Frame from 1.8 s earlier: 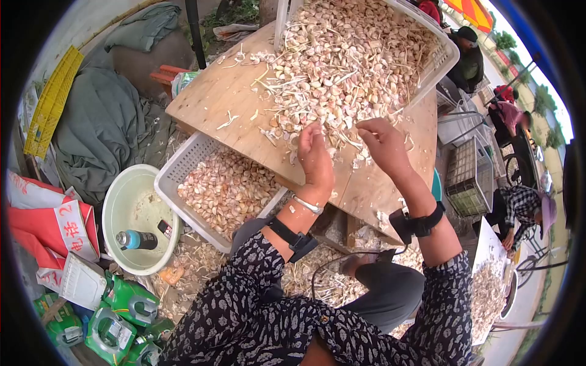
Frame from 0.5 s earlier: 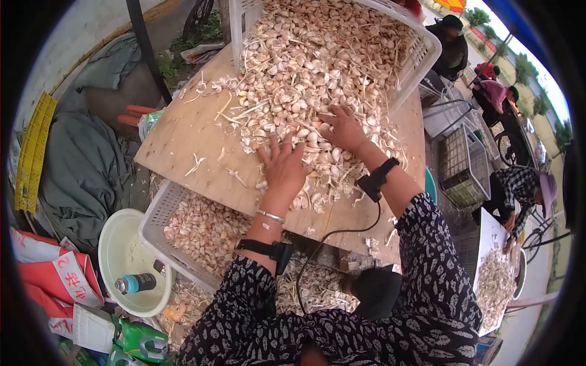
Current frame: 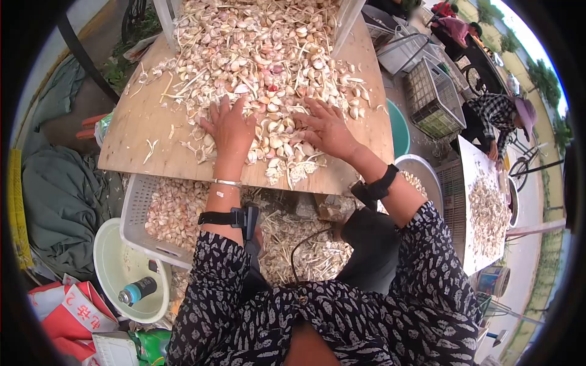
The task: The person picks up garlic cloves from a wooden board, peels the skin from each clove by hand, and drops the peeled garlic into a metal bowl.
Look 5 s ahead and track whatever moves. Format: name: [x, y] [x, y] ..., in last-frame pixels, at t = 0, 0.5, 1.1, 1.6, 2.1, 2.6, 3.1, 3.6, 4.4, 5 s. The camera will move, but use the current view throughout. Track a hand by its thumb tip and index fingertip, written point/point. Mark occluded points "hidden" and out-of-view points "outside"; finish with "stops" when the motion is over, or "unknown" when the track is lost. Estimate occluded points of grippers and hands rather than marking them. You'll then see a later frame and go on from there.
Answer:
tan garlic clove: hidden [347, 93] [349, 144] hidden hidden hidden hidden [302, 138] [299, 141] [311, 143]
tan garlic clove: hidden hidden [362, 111] [353, 103] [384, 119] [444, 160] hidden hidden hidden hidden
pale garlic clove: hidden hidden [351, 113] [351, 113] [351, 113] [351, 113] [343, 106] [369, 124] [435, 158] hidden
left hand: [252, 117]/[241, 101] [308, 105]/[306, 94] [350, 142]/[348, 136] [316, 120]/[322, 126] [318, 120]/[324, 124] [305, 116]/[311, 119] [297, 112]/[303, 114] [300, 113]/[305, 114] [295, 116]/[303, 118] [307, 118]/[318, 121]
right hand: [304, 133]/[300, 117] [350, 94]/[352, 84] [355, 143]/[351, 135] [352, 94]/[352, 88] [401, 286]/[392, 291] [440, 164]/[439, 142] [345, 111]/[349, 106] [375, 126]/[367, 120] [441, 160]/[439, 149] [373, 114]/[365, 114]

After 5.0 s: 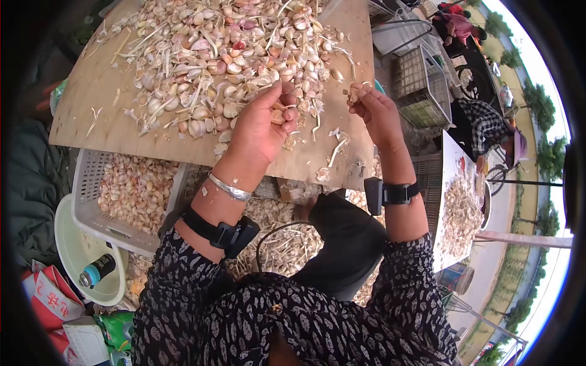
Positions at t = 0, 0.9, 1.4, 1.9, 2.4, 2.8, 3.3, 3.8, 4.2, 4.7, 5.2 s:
tan garlic clove: [277, 117] hidden hidden hidden [249, 122] [267, 123] [271, 127] [295, 167] [289, 167] [280, 176] hidden
white garlic clove: [337, 75] [337, 75] [373, 108] [301, 104] [250, 106] [267, 108] [272, 112] [300, 154] [294, 155] [284, 157] hidden
plump papery garlic clove: hidden hidden hidden hidden [300, 78] [337, 94] [361, 174] [359, 185] [357, 195] [354, 209] hidden
left hand: [276, 84]/[291, 89] [316, 165]/[312, 162] [318, 131]/[317, 134] [301, 113]/[309, 119] [248, 88]/[256, 86] [267, 90]/[276, 90] [272, 95]/[280, 96] [302, 136]/[314, 138] [296, 138]/[307, 139] [267, 129]/[298, 139] [121, 170]/[133, 161]
right hand: [363, 91]/[353, 89] [350, 79]/[352, 74] [395, 100]/[366, 89] outside [300, 75]/[306, 76] [343, 86]/[332, 87] [389, 164]/[337, 157] [421, 291]/[395, 312] [396, 331]/[383, 352] [346, 228]/[323, 214] [323, 141]/[330, 126]

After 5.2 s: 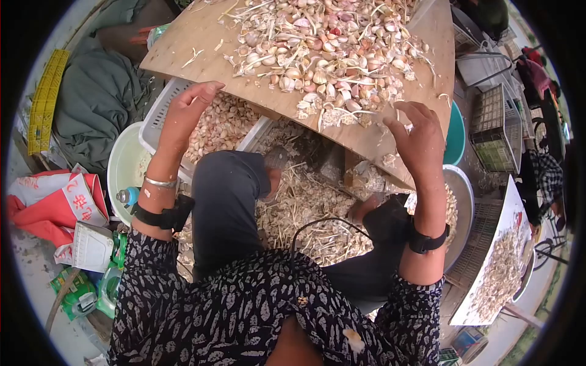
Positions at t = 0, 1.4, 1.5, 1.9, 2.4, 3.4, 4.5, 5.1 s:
white garlic clove: hidden [381, 134] [385, 132] [454, 302] hidden hidden hidden hidden
cream garlic clove: hidden hidden hidden hidden hidden [363, 95] [307, 68] [315, 78]
left hand: [214, 80]/[226, 80] [352, 132]/[350, 143] [344, 145]/[346, 147] [311, 78]/[308, 74] [322, 87]/[323, 87] outside [283, 89]/[291, 79] [304, 77]/[310, 73]
right hand: [395, 113]/[403, 103] [392, 134]/[374, 131] [398, 131]/[382, 125] [459, 315]/[477, 310] [460, 335]/[472, 352] [371, 90]/[358, 89] [322, 76]/[327, 78] [317, 87]/[314, 71]

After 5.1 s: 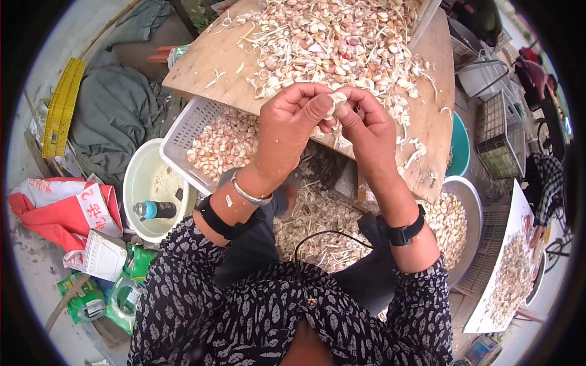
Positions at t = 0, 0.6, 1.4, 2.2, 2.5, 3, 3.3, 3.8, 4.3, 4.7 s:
cream garlic clove: [336, 100] [293, 126] [197, 196] hidden hidden hidden hidden hidden hidden hidden
cluster of garlic cloves: hidden hidden hidden hidden [292, 71] [305, 55] [295, 77] [278, 114] hidden hidden
left hand: [329, 99]/[332, 96] [304, 275]/[307, 259] [206, 207]/[192, 174] [274, 84]/[276, 82] [275, 67]/[277, 62] [304, 68]/[298, 28] [336, 339]/[372, 327] [279, 134]/[279, 101] [159, 128]/[170, 119] [198, 114]/[208, 108]
right hand: [338, 107]/[334, 94] [341, 269]/[327, 245] [189, 196]/[191, 175] [287, 80]/[291, 81] [295, 75]/[301, 76] [317, 65]/[315, 35] [349, 356]/[365, 338] [285, 129]/[285, 97] [219, 124]/[220, 113] [232, 162]/[228, 146]

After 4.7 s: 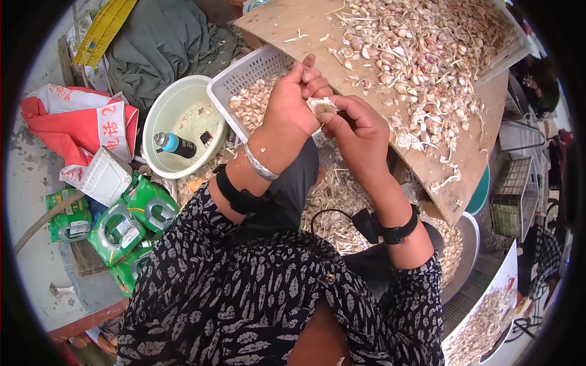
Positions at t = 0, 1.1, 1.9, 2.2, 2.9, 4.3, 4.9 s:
pinkish garlic clove: hidden [454, 224] [436, 191] hidden hidden hidden hidden
pale garlic clove: hidden hidden [422, 105] [433, 114] hidden hidden hidden
papery garlic clove: hidden hidden hidden hidden [405, 77] [486, 222] hidden
left hand: [298, 60]/[312, 58] [457, 229]/[453, 221] [408, 135]/[414, 168] [331, 63]/[335, 54] [400, 79]/[401, 71] [482, 224]/[491, 214] [482, 218]/[466, 212]
right hand: [325, 118]/[326, 102] [410, 113]/[409, 109] [430, 105]/[423, 99] [443, 115]/[435, 105] [503, 322]/[498, 317] [495, 201]/[496, 202] [405, 97]/[406, 96]

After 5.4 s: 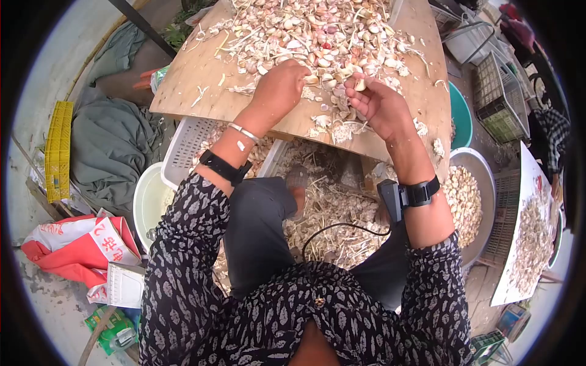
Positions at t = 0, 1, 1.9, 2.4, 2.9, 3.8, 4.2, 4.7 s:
yellowish garlic clove: [359, 83] [397, 102] [318, 179] hidden hidden hidden hidden hidden
garlic clove with dry stalk: hidden hidden hidden hidden [336, 100] [369, 157] [297, 152] [224, 121]
left hand: [302, 80]/[306, 73] [397, 108]/[395, 92] [313, 156]/[328, 159] [301, 118]/[305, 106] [330, 111]/[329, 100] [355, 149]/[364, 149] [289, 142]/[301, 139] [210, 119]/[226, 109]
right hand: [369, 81]/[357, 78] [424, 110]/[424, 104] [325, 167]/[332, 167] [348, 112]/[345, 111] [384, 91]/[380, 93] [378, 152]/[369, 148] [328, 238]/[318, 240] [382, 118]/[376, 122]

